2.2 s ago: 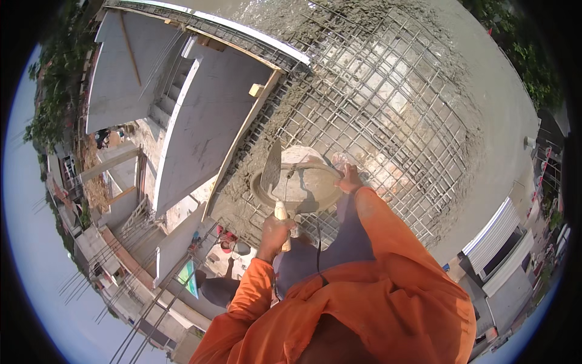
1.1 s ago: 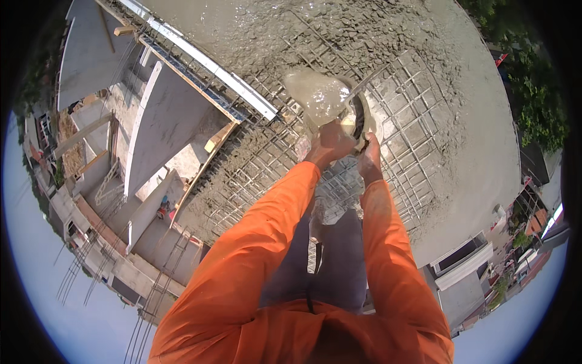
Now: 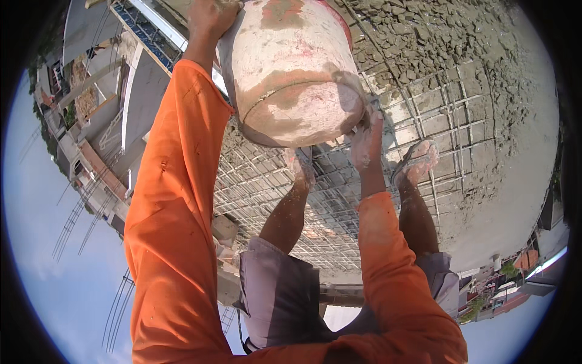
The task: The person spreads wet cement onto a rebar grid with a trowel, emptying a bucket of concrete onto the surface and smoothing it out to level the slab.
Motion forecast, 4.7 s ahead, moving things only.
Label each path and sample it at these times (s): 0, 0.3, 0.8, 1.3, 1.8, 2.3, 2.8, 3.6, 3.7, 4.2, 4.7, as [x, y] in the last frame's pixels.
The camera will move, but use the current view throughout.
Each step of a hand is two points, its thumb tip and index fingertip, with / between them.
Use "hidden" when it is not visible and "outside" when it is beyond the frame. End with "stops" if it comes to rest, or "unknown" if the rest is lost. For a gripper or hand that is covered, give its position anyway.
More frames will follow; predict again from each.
wooden-handled trowel: [233, 48] outside [190, 59] [193, 152] [212, 245] [199, 253] [308, 106] [373, 23] [444, 36] [314, 121] [307, 224]
cement-stained bucket: [289, 73] [290, 79] outside [211, 114] [292, 245] [282, 295] [505, 90] [521, 121] [521, 119] [528, 129] [405, 191]
left hand: outside [224, 21]/[203, 19] [229, 62]/[222, 63] [202, 144]/[211, 134] [270, 280]/[256, 262] [261, 300]/[252, 283] [337, 98]/[332, 98] [403, 58]/[388, 54] [455, 70]/[440, 60] [338, 148]/[337, 149] [323, 241]/[316, 235]
right hand: [381, 113]/[359, 99] [366, 105]/[356, 88] [164, 213]/[157, 61] [243, 291]/[257, 141] [397, 288]/[401, 261] [330, 317]/[337, 306] [559, 220]/[551, 223] unknown

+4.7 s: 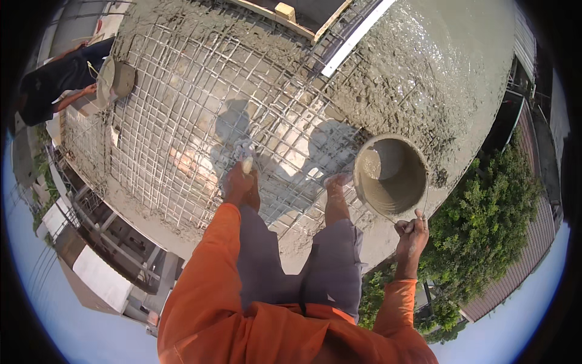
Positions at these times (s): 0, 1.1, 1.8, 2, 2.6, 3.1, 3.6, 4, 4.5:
wooden-handled trowel: [246, 153] [114, 172] [85, 83] [84, 83] [80, 95] [121, 130] [502, 301] [456, 179] [466, 108]
cement-stained bucket: [391, 175] outside hidden hidden hidden hidden hidden hidden hidden
cement-stained bucket: [116, 80] [116, 80] [116, 80] [116, 80] [119, 91] [187, 139] [305, 172] [370, 151] [403, 136]
left hand: [250, 175]/[241, 167] [122, 193]/[122, 195] [86, 74]/[93, 70] [88, 81]/[92, 81] [87, 95]/[94, 94] [116, 165]/[121, 163] outside/[424, 325] [428, 192]/[428, 175] [441, 128]/[440, 117]
right hand: [421, 217]/[416, 211] outside [172, 221]/[180, 218] [153, 253]/[157, 251] [164, 236]/[167, 232] [238, 220]/[235, 208] [323, 199]/[325, 180] [371, 183]/[374, 166] [422, 195]/[416, 189]

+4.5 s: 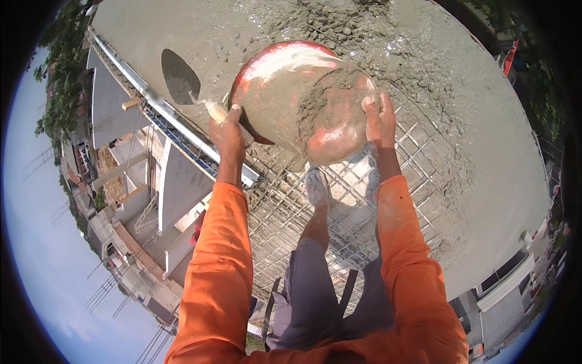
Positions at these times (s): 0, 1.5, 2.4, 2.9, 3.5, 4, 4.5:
wooden-handled trowel: [193, 91] [259, 158] [179, 267] [173, 287] [174, 292] [147, 258] [300, 130]
cement-stained bucket: [305, 102] [323, 150] [238, 250] [189, 249] [228, 277] [157, 218] hidden
left hand: [236, 106]/[230, 104] [288, 174]/[285, 174] [209, 280]/[208, 277] [192, 296]/[192, 294] [189, 292]/[191, 291] [170, 263]/[170, 262] [325, 150]/[320, 150]
right hand: [366, 91]/[371, 87] [343, 170]/[352, 145] [489, 234]/[490, 229] [436, 278]/[439, 274] [417, 262]/[423, 260] [393, 250]/[393, 249] [371, 198]/[373, 194]

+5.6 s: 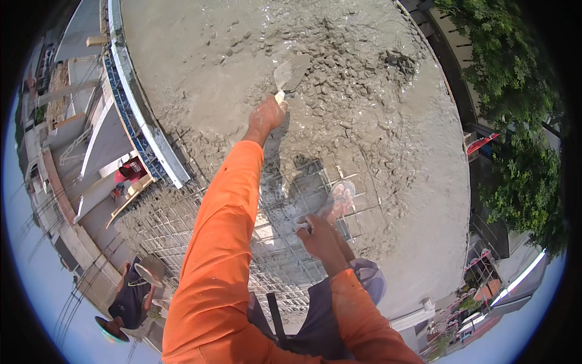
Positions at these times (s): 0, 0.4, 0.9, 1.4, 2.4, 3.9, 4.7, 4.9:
wooden-handled trowel: [287, 80] [289, 109] [267, 153] [194, 200] [179, 302] [136, 290] [126, 340] [100, 347]
cement-stained bucket with yellow-tied handle: [151, 270] [151, 270] [151, 270] [151, 270] [151, 270] [150, 272] [202, 293] [211, 296]
left hand: [284, 104]/[271, 103] [295, 119]/[305, 128] [274, 173]/[266, 177] [198, 227]/[196, 221] [193, 320]/[193, 319] [139, 286]/[142, 283] [144, 361]/[146, 357] outside/[124, 357]
right hand: [299, 231]/[302, 224] [301, 225]/[305, 215] [305, 226]/[307, 218] [331, 242]/[333, 242] [232, 335]/[236, 330] [235, 345]/[236, 344] [261, 294]/[252, 285] [261, 286]/[253, 276]

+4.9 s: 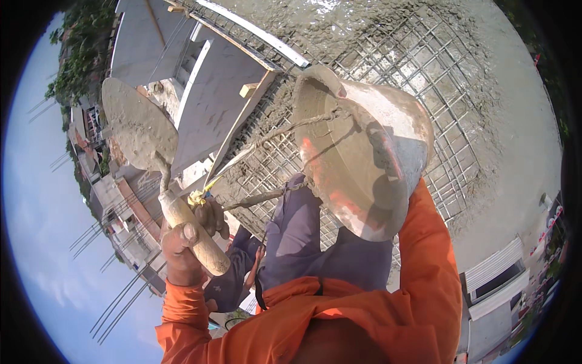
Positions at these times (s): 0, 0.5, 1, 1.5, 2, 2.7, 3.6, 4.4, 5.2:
wooden-handled trowel: [155, 155] [279, 42] [233, 58] [236, 43] [347, 15] [341, 61] [138, 191] [350, 67] [306, 41]
cement-stained bucket with yellow-tied handle: [362, 150] [360, 73] [314, 55] [304, 30] [407, 34] [346, 83] [167, 136] hidden hidden
left hand: [193, 232]/[203, 222] [305, 74]/[300, 79] [271, 61]/[267, 61] [291, 40]/[290, 40] [369, 28]/[363, 28] [376, 83]/[357, 84] [161, 181]/[162, 184] [357, 83]/[352, 92] [313, 44]/[323, 50]
right hand: [411, 143]/[397, 141] [389, 68]/[379, 70] [343, 33]/[353, 31] [322, 5]/outside [445, 22]/[450, 26] [492, 131]/[488, 133] [499, 137]/[499, 140] [419, 76]/[417, 76] [410, 62]/[407, 60]

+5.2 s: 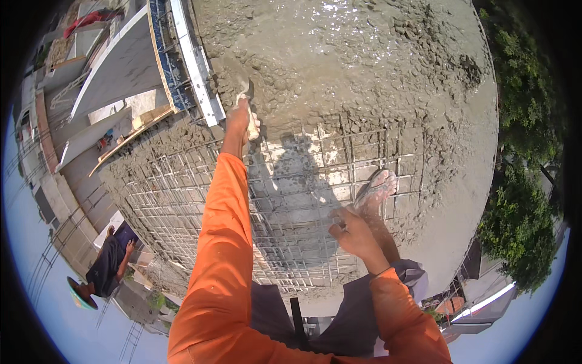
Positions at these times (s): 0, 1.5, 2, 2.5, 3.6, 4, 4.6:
wooden-handled trowel: [239, 86] [456, 53] [467, 87] [398, 100] [201, 288] [252, 340] [233, 342]
left hand: [245, 97]/[253, 111] [443, 78]/[439, 62] [450, 93]/[450, 84] [386, 119]/[375, 101] [222, 309]/[220, 308] [280, 348]/[281, 349] [258, 347]/[258, 345]
right hand: [334, 227]/[336, 215] [396, 198]/[391, 186] [399, 188]/[393, 176] [406, 214]/[404, 208] [406, 327]/[405, 322] [392, 294]/[396, 287] [362, 315]/[368, 298]

